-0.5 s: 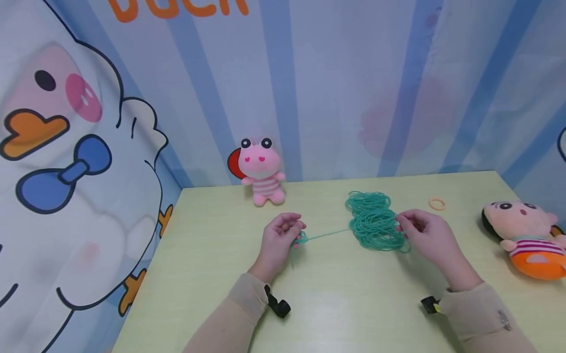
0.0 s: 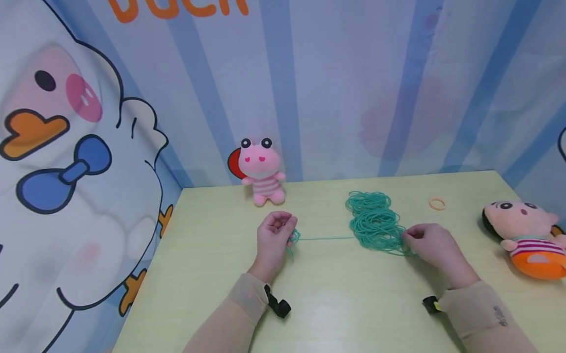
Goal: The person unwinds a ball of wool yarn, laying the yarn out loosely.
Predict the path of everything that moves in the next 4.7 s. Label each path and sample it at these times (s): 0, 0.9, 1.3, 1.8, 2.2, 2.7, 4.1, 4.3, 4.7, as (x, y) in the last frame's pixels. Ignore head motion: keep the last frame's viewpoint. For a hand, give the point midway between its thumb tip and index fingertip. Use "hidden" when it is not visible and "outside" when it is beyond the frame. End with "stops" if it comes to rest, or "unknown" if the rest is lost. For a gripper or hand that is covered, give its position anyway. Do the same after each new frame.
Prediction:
left hand: (293, 214) (299, 219) (299, 216) (310, 226) (308, 227) (301, 223) (302, 221) stops
right hand: (394, 231) (316, 235) (345, 225) (360, 213) (367, 210) (387, 214) (320, 231) (328, 231) (355, 216)

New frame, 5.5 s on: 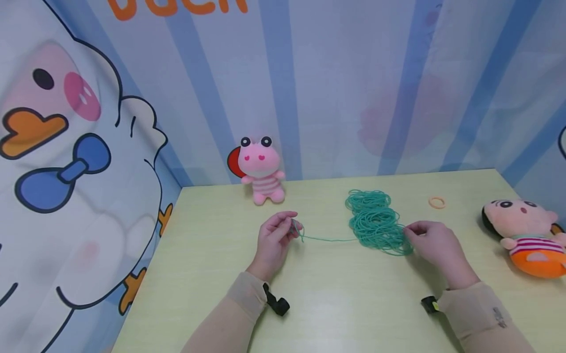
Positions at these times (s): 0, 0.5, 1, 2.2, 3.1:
left hand: (292, 214) (297, 216) (296, 215) (296, 217) (305, 222)
right hand: (395, 225) (347, 222) (316, 235) (386, 220) (330, 226)

